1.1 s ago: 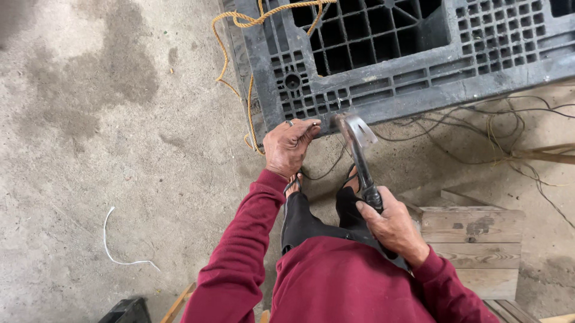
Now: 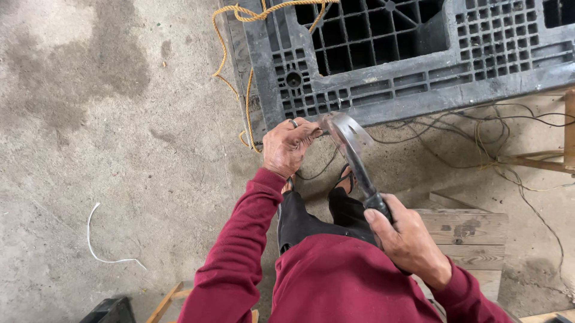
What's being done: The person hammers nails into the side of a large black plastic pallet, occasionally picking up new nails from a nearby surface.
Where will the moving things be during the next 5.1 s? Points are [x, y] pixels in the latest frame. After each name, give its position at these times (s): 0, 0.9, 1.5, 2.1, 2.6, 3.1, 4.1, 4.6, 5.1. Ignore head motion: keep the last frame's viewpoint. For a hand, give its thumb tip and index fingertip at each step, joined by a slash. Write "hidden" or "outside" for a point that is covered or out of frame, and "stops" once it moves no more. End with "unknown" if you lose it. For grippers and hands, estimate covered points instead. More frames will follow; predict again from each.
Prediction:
claw hammer with black grip: [360, 172] [384, 172] [398, 177] [405, 155] [376, 163] [387, 152] [422, 143] [430, 132] [369, 176]
left hand: [320, 134]/[320, 127] [307, 116]/[308, 102] [277, 75]/[261, 94] [274, 75]/[258, 93] [275, 73]/[258, 91] [272, 72]/[253, 90] [271, 74]/[250, 93] [269, 71]/[248, 90] [273, 74]/[251, 90]
right hand: [370, 213]/[372, 211] [388, 213]/[393, 217] [399, 215]/[399, 211] [410, 194]/[411, 183] [403, 186]/[411, 195] [404, 181]/[414, 182] [427, 192]/[426, 188] [415, 187]/[417, 183] [373, 199]/[380, 195]

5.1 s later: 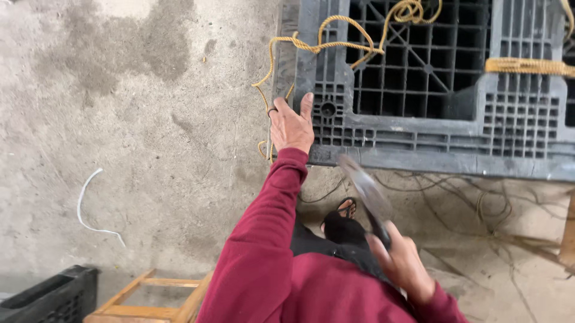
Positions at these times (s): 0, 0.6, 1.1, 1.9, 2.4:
claw hammer with black grip: [375, 214] [370, 256] [397, 255] [409, 256] [391, 246]
left hand: [309, 97]/[284, 105] [390, 136]/[386, 135] [491, 160]/[484, 155] [517, 157]/[503, 156] [502, 156]/[488, 159]
right hand: [374, 236]/[380, 235] [359, 276]/[350, 281] [389, 274]/[369, 263] [403, 253]/[389, 240] [378, 256]/[360, 250]

